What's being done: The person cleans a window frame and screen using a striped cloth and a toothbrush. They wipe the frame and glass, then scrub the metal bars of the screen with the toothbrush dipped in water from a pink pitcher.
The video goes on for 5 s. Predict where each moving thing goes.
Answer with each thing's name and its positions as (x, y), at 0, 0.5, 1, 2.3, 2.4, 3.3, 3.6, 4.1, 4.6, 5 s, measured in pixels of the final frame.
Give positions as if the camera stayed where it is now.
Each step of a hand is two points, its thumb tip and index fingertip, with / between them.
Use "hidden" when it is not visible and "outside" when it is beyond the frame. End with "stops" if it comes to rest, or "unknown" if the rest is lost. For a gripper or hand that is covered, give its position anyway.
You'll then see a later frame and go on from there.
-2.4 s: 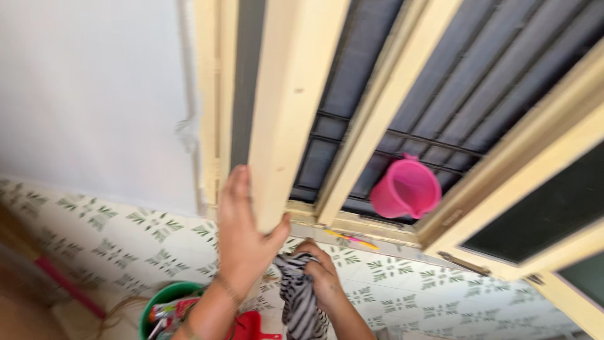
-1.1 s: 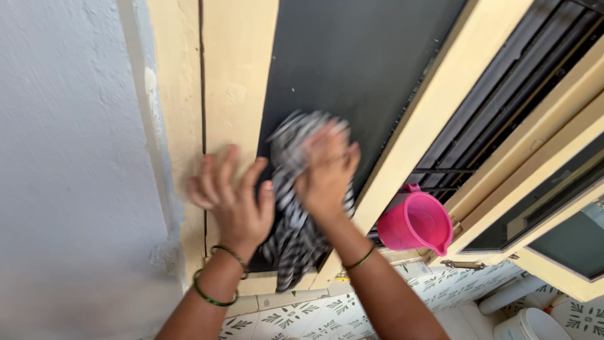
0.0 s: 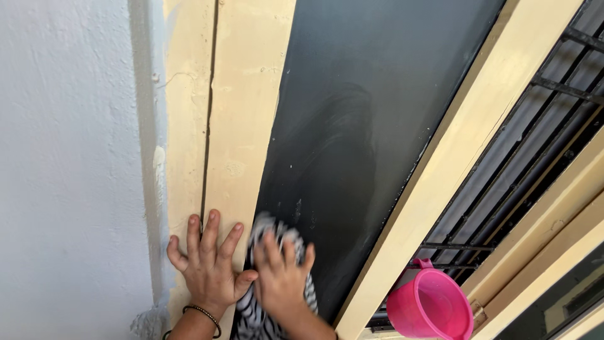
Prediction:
black-and-white striped cloth: (269, 274) (332, 223) (314, 310) outside outside (267, 298) outside (309, 261) outside outside
left hand: (252, 269)/(236, 222) (251, 253)/(238, 223) (250, 250)/(240, 220) (251, 258)/(243, 232) (249, 263)/(244, 233) (240, 281)/(238, 237) (246, 285)/(240, 244) (243, 277)/(239, 243) stops
right hand: (258, 267)/(256, 244) (385, 150)/(406, 119) (326, 279)/(347, 265) outside outside (271, 281)/(271, 257) (276, 331)/(265, 320) (323, 239)/(339, 216) outside outside

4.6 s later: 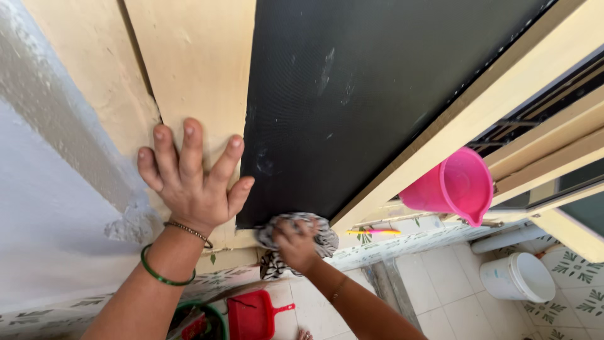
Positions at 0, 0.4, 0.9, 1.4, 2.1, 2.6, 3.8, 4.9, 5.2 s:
black-and-white striped cloth: (291, 244) (293, 255) (369, 169) (328, 189) hidden outside (191, 212) (214, 257) (221, 278)
left hand: (245, 179)/(235, 134) (241, 176)/(231, 132) (242, 188)/(228, 150) (200, 117)/(177, 82) (174, 120)/(152, 83) (224, 112)/(186, 90) (214, 258)/(180, 240) (202, 286)/(216, 280) (229, 301)/(254, 311)
right hand: (281, 238)/(269, 233) (300, 247)/(291, 237) (407, 130)/(439, 120) (312, 179)/(348, 167) unknown

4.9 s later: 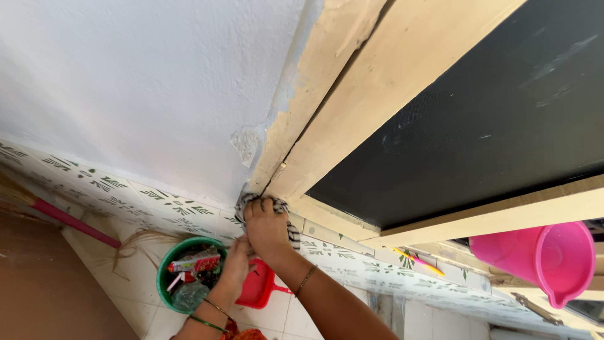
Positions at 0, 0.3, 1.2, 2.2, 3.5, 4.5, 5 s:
black-and-white striped cloth: (268, 215) (273, 237) (261, 267) (249, 247) (368, 322) (311, 287) (300, 246)
cream-framed glass window shutter: (481, 127) (481, 127) (481, 127) (481, 127) (392, 152) (165, 165) (165, 165)
metal window stay rod: hidden hidden hidden hidden hidden (303, 208) (289, 184)
left hand: (245, 236)/(254, 236) (260, 260)/(275, 280) (241, 234)/(249, 234) (246, 247)/(245, 244) (373, 243)/(395, 224) (312, 266)/(307, 233) (286, 198)/(290, 184)
right hand: (256, 225)/(256, 206) (276, 233)/(280, 210) (254, 214)/(250, 198) (251, 227)/(253, 193) (379, 292)/(377, 273) (314, 252)/(314, 238) (304, 228)/(307, 215)

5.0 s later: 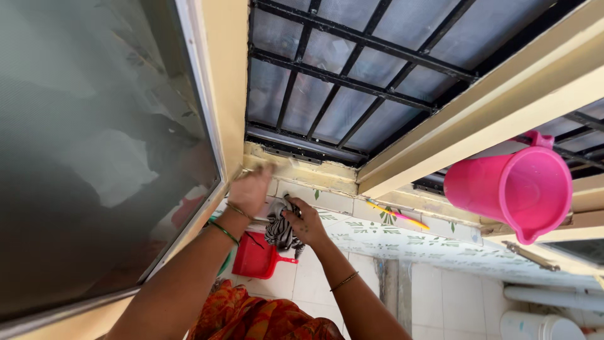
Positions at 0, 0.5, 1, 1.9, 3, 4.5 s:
black-and-white striped cloth: (281, 229) (274, 224) (272, 223) (340, 224) (307, 228) hidden
pink and yellow toothbrush: (397, 214) (397, 214) (397, 214) (397, 214) (397, 214) (421, 260)
metal window stay rod: (264, 168) (270, 150) (271, 149) (251, 168) stops
left hand: (265, 183)/(268, 169) (265, 166)/(274, 146) (268, 165)/(274, 147) (284, 212)/(283, 205) (276, 210)/(275, 197) (398, 245)/(404, 243)
right hand: (284, 211)/(287, 198) (284, 203)/(290, 193) (281, 197)/(287, 187) (320, 194)/(319, 174) (318, 199)/(333, 186) (342, 229)/(342, 209)

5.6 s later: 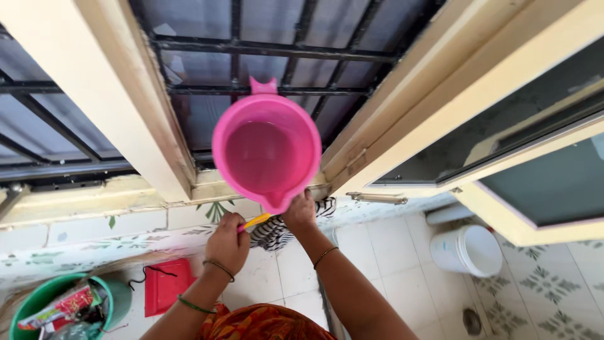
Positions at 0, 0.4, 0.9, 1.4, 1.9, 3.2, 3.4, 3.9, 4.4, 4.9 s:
black-and-white striped cloth: (278, 229) (317, 225) (337, 220) (353, 216) (313, 195) (286, 151) (317, 156) (325, 168) (278, 141) (393, 156)
pink plastic pitcher: (266, 149) (266, 149) (261, 138) (252, 144) (248, 165) (249, 234) (259, 228) (249, 235) (244, 231) (268, 236)
pink and yellow toothbrush: (251, 223) (230, 218) (193, 150) (168, 162) (140, 163) (186, 211) (196, 206) (189, 214) (180, 207) (214, 202)
left hand: (244, 228)/(241, 222) (244, 211)/(245, 219) (228, 151)/(208, 140) (211, 157)/(187, 130) (199, 170)/(180, 134) (217, 227)/(217, 197) (225, 222)/(224, 194) (218, 228)/(216, 198) (211, 228)/(208, 194) (237, 229)/(238, 202)
right hand: (284, 204)/(283, 189) (330, 203)/(315, 184) (362, 198)/(353, 171) (369, 176)/(362, 146) (341, 141)/(341, 108) (312, 133)/(301, 102) (332, 126)/(329, 103) (355, 124)/(358, 99) (325, 101)/(316, 80) (457, 118)/(494, 91)

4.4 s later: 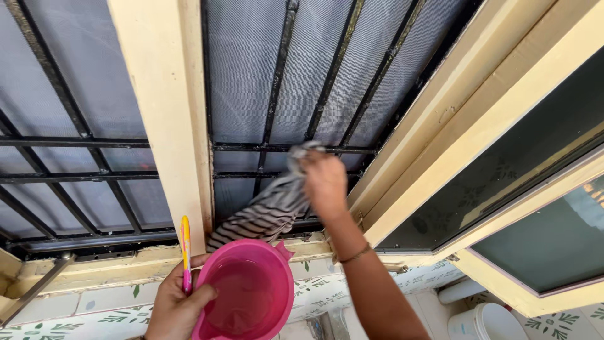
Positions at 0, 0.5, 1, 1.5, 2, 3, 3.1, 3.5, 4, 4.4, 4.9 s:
black-and-white striped cloth: (272, 206) (369, 212) (358, 242) (416, 271) (450, 269) outside outside outside outside (418, 326) (434, 269)
pink plastic pitcher: (243, 290) (264, 296) (324, 313) (356, 324) (384, 331) outside outside outside (333, 337) (389, 274) (397, 228)
pink and yellow toothbrush: (187, 269) (216, 265) (278, 279) (312, 296) (342, 304) outside outside outside (287, 339) (355, 278) (379, 233)
cream-framed glass window shutter: (500, 170) (500, 170) (500, 170) (500, 170) (479, 188) (439, 264) (398, 255) (279, 181) stops
left hand: (213, 290)/(212, 258) (237, 292)/(239, 265) (300, 304)/(299, 278) (334, 314)/(331, 288) (363, 321)/(359, 296) outside outside outside outside/(299, 321) (376, 279)/(360, 268) (389, 241)/(379, 239)
right hand: (308, 172)/(299, 157) (415, 178)/(435, 155) (355, 228)/(370, 215) (461, 237)/(461, 225) (462, 241)/(456, 222) outside outside outside (387, 338)/(365, 330) (415, 284)/(402, 272) (424, 227)/(416, 222)

